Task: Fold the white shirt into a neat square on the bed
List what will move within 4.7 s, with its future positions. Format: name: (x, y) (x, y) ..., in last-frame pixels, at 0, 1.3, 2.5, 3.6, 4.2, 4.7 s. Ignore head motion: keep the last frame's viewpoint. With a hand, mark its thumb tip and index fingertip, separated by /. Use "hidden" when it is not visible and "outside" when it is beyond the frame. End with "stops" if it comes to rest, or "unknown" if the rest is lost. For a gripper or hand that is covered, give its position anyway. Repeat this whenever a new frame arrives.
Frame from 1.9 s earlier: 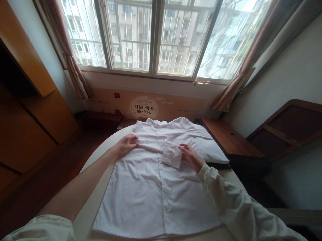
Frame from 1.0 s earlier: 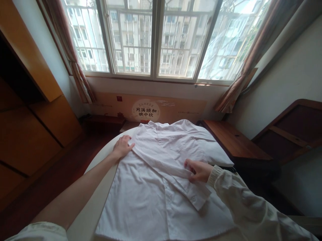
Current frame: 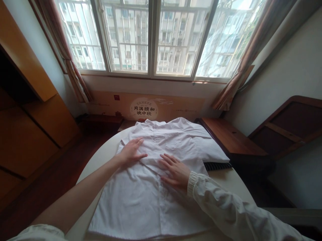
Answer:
left hand: (145, 153)/(144, 141) (149, 170)/(152, 148) unknown
right hand: (163, 177)/(158, 161) (171, 193)/(165, 169) (210, 130)/(216, 130) (178, 157)/(170, 151) (181, 142)/(181, 129) (185, 139)/(186, 130)

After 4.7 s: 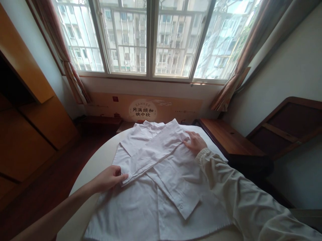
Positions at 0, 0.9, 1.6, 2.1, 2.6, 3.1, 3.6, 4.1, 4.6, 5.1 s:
white button-up shirt: (155, 173) (155, 174) (153, 174) (144, 175) (144, 173) (143, 174) (140, 174) stops
left hand: (130, 176)/(119, 181) (135, 163)/(130, 164) (126, 139)/(122, 139) (128, 139)/(125, 133) (139, 148)/(137, 138) (119, 135)/(116, 137) (123, 129)/(121, 130) (124, 123)/(122, 124) (125, 129)/(120, 132) (119, 143)/(116, 143)
right hand: (184, 141)/(184, 132) (180, 137)/(185, 138) (177, 135)/(179, 136) (162, 139)/(164, 130) (157, 135)/(161, 129) (156, 135)/(160, 129) (155, 137)/(158, 131) (155, 138)/(158, 131) (153, 138)/(157, 131) (133, 156)/(134, 144)

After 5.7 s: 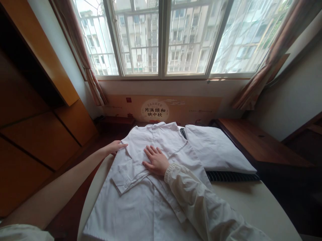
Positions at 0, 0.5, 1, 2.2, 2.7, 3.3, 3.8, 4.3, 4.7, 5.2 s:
white button-up shirt: (151, 175) (154, 174) (161, 175) (165, 175) (165, 176) (164, 173) (161, 169) (161, 167) stops
right hand: (143, 163)/(144, 150) (151, 148)/(150, 142) (154, 145)/(155, 141) (155, 144)/(153, 140) unknown

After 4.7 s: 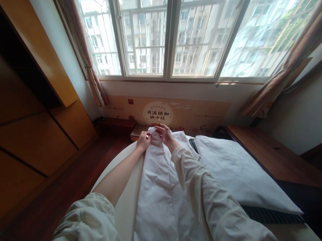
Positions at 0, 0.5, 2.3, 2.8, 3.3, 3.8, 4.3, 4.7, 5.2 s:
white button-up shirt: (168, 187) (168, 187) (169, 187) (169, 187) (169, 186) (170, 189) (174, 199) (175, 204) (172, 211)
left hand: (150, 136)/(150, 136) (159, 140)/(159, 134) (153, 131)/(150, 132) (154, 129)/(151, 132) (150, 129)/(148, 127) (159, 151)/(159, 141) (162, 146)/(156, 138) (172, 171)/(166, 158) (162, 179)/(163, 170)
right hand: (161, 124)/(156, 126) (158, 130)/(155, 128) (156, 146)/(158, 135) (156, 146)/(158, 137) (154, 148)/(157, 137) (161, 141)/(160, 136) (170, 189)/(171, 168) (175, 216)/(176, 186) (170, 210)/(173, 200)

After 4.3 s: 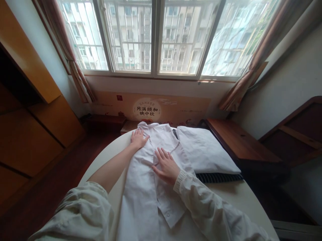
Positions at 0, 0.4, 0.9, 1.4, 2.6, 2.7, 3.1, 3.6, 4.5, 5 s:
white button-up shirt: (156, 175) (157, 178) (154, 181) (155, 181) (156, 183) (156, 183) (156, 183) (157, 182) (154, 183) (149, 183)
left hand: (148, 136)/(143, 130) (155, 154)/(151, 145) (146, 160)/(148, 154) (144, 162)/(146, 153) (148, 167)/(147, 152) (148, 171)/(147, 152) (148, 177)/(150, 157) unknown
right hand: (153, 167)/(154, 152) (156, 185)/(158, 164) (151, 180)/(155, 174) (139, 201)/(142, 192) outside/(131, 233) outside/(132, 232) (171, 162)/(173, 158) (182, 164)/(183, 165) (162, 179)/(164, 171) (162, 207)/(170, 201)

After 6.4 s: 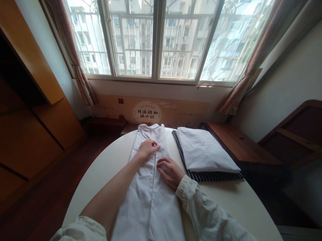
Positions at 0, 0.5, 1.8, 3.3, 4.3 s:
left hand: (161, 146)/(157, 147) (152, 143)/(150, 147) (154, 148)/(150, 144) (141, 151)/(134, 150) (133, 153)/(131, 157)
right hand: (159, 169)/(157, 168) (162, 165)/(159, 158) (161, 152)/(163, 151) (147, 141)/(149, 140) (143, 143)/(145, 142)

